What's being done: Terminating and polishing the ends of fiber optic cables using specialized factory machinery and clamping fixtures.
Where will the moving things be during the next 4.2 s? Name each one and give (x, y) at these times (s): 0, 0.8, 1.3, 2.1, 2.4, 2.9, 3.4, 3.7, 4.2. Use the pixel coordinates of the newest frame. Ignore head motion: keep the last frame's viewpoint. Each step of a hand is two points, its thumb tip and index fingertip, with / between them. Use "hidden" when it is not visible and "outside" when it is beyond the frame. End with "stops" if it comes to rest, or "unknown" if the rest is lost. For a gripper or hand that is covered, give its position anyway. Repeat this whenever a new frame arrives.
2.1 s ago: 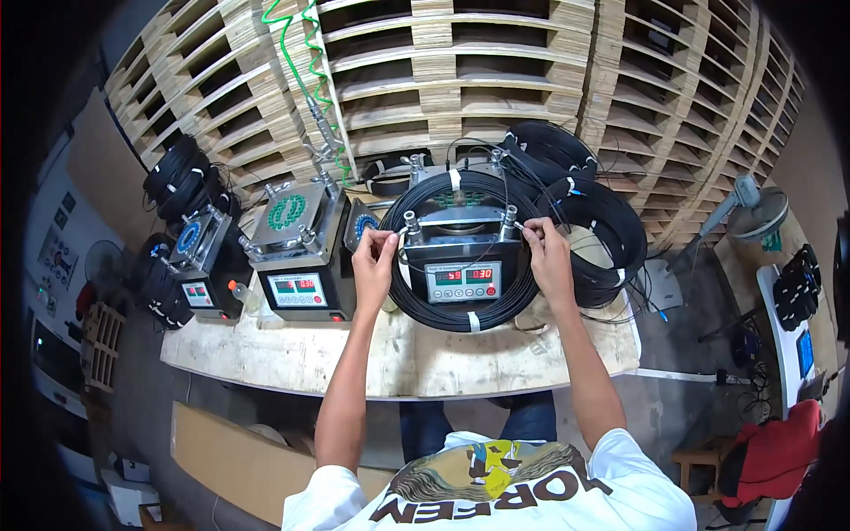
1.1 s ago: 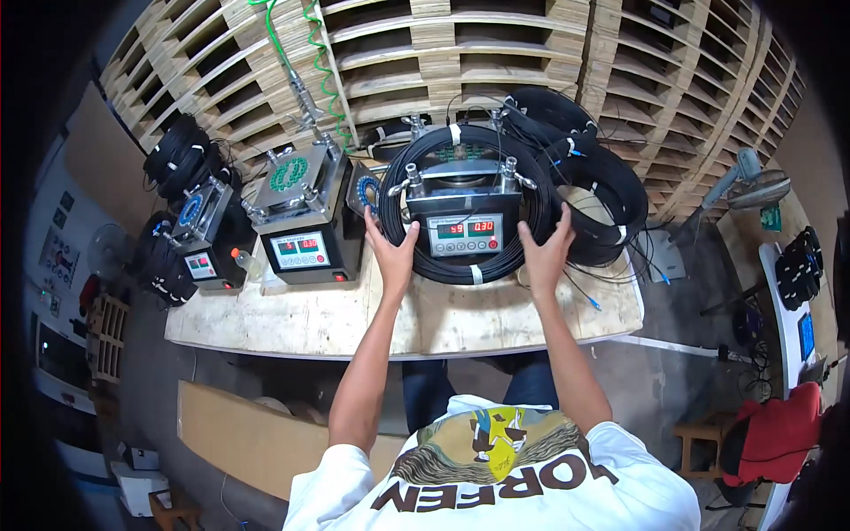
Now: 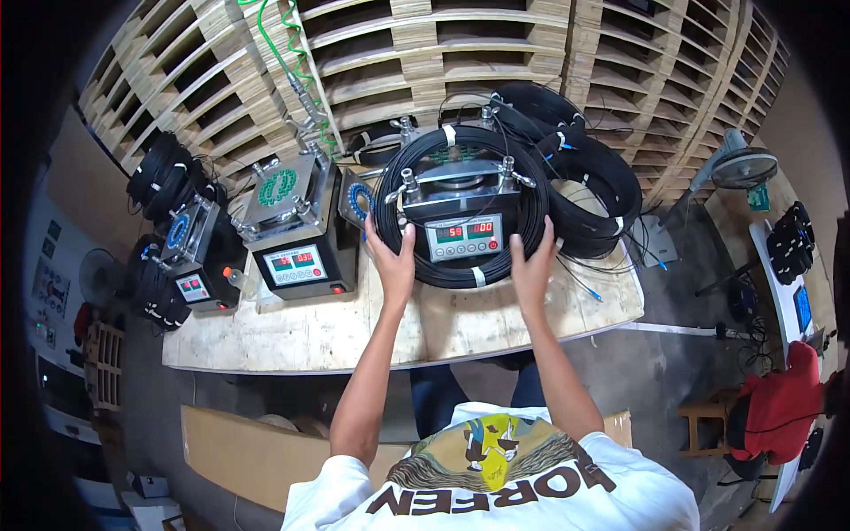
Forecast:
left hand: (409, 227)/(368, 214) (451, 217)/(442, 190) (417, 215)/(412, 212) (391, 210)/(379, 209) (393, 209)/(378, 208) (388, 208)/(379, 203) (403, 195)/(383, 179) (394, 196)/(382, 184) (379, 162)/(387, 166)
right hand: (517, 238)/(557, 219) (474, 239)/(465, 226) (507, 223)/(504, 212) (498, 203)/(500, 194) (507, 192)/(507, 175) (512, 181)/(526, 171) (524, 190)/(534, 175) (519, 187)/(529, 172) (530, 141)/(517, 146)

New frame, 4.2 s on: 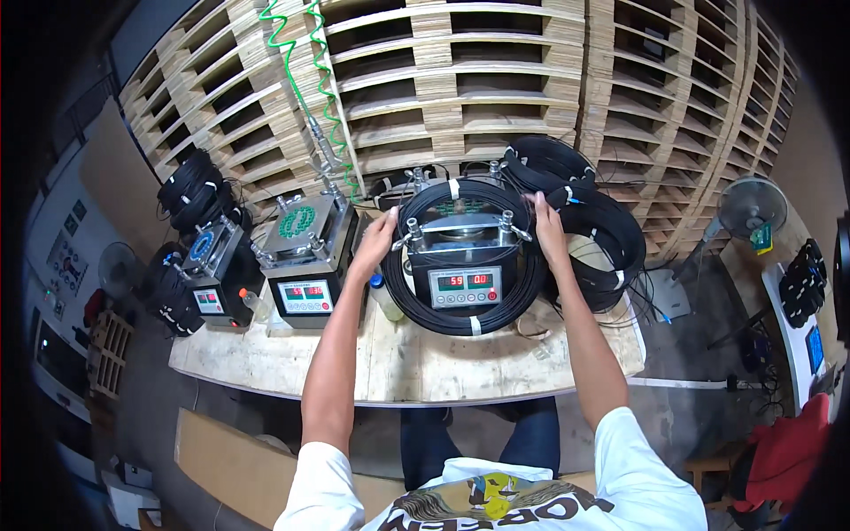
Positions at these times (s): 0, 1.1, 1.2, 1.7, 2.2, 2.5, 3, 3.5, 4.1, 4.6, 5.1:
left hand: (397, 206)/(406, 211) (408, 246)/(402, 242) (407, 245)/(401, 242) (406, 235)/(402, 236) (380, 185)/(383, 192) (411, 168)/(414, 182) (404, 167)/(411, 179) (427, 173)/(412, 172) (437, 176)/(417, 171) (420, 161)/(413, 169) (424, 163)/(417, 174)
right hand: (541, 195)/(529, 199) (530, 237)/(537, 233) (529, 237)/(536, 233) (535, 215)/(542, 211) (539, 167)/(536, 171) (516, 159)/(513, 172) (515, 149)/(513, 162) (490, 169)/(499, 186) (505, 155)/(505, 167) stops

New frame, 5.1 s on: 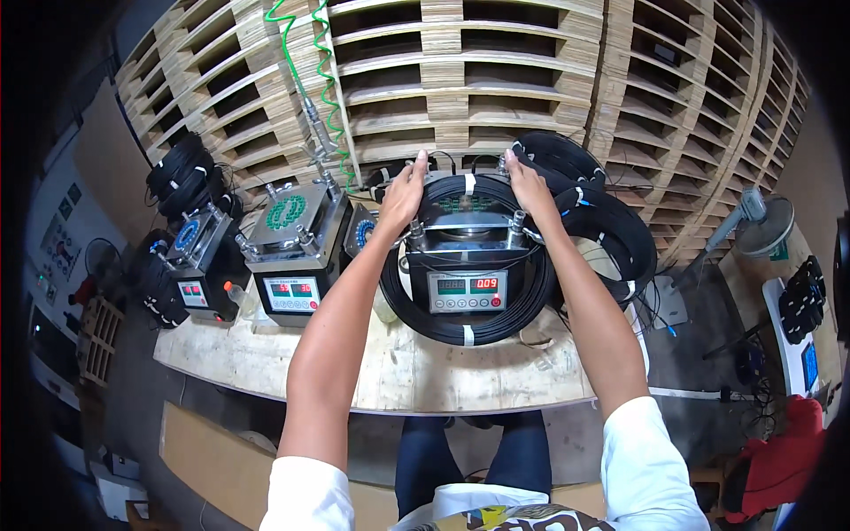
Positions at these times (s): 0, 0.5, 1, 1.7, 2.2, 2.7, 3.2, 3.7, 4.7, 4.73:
left hand: (422, 154)/(414, 166) (438, 163)/(414, 167) (435, 165)/(415, 173) (424, 163)/(414, 172) (403, 157)/(414, 172) (392, 155)/(405, 169) (402, 157)/(406, 165) (419, 154)/(410, 161) (413, 129)/(407, 148) (412, 127)/(407, 148)

